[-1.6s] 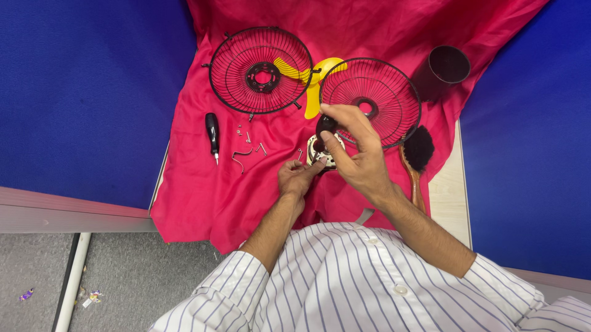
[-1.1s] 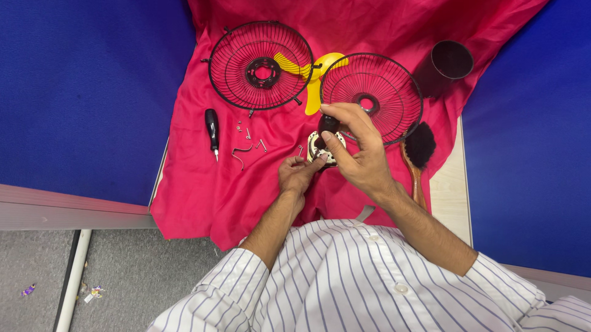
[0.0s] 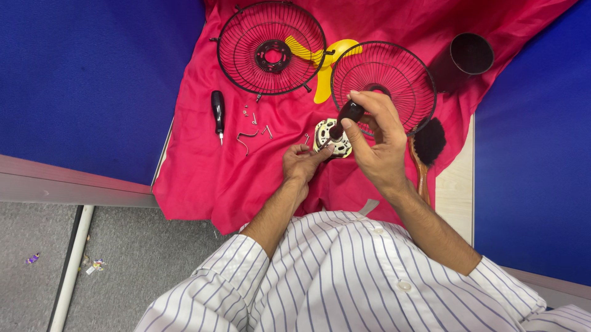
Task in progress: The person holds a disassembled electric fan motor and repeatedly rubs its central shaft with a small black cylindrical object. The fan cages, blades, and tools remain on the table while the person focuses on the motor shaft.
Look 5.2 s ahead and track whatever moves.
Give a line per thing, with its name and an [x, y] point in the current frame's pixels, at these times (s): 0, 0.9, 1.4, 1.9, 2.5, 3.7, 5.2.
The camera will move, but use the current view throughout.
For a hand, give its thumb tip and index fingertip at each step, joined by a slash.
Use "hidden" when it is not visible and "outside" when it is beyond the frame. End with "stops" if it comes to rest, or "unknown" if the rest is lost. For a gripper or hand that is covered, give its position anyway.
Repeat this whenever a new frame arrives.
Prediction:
black-handled screwdriver: [347, 116] [342, 118] [338, 123] [341, 121] [335, 124] stops
right hand: [344, 122]/[352, 95] [335, 127]/[344, 99] [330, 133]/[338, 104] [334, 128]/[340, 99] [319, 132]/[326, 98] [322, 136]/[326, 101] [329, 131]/[330, 99]

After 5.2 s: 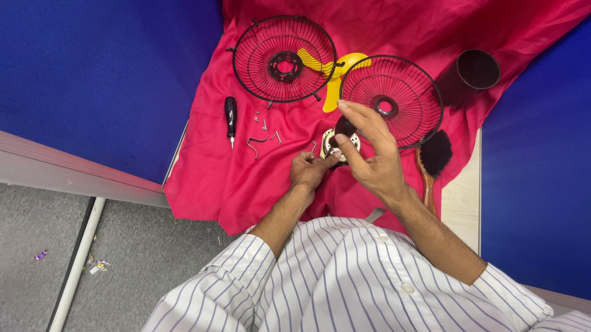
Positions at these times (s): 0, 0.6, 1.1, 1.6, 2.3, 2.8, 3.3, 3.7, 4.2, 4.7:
right hand: [339, 137]/[341, 107] [329, 146]/[332, 114] [339, 138]/[344, 106] [342, 140]/[345, 105] [347, 141]/[351, 107] [334, 143]/[339, 114] [333, 143]/[339, 114] [332, 147]/[335, 119] [342, 141]/[348, 108] [343, 143]/[346, 108]

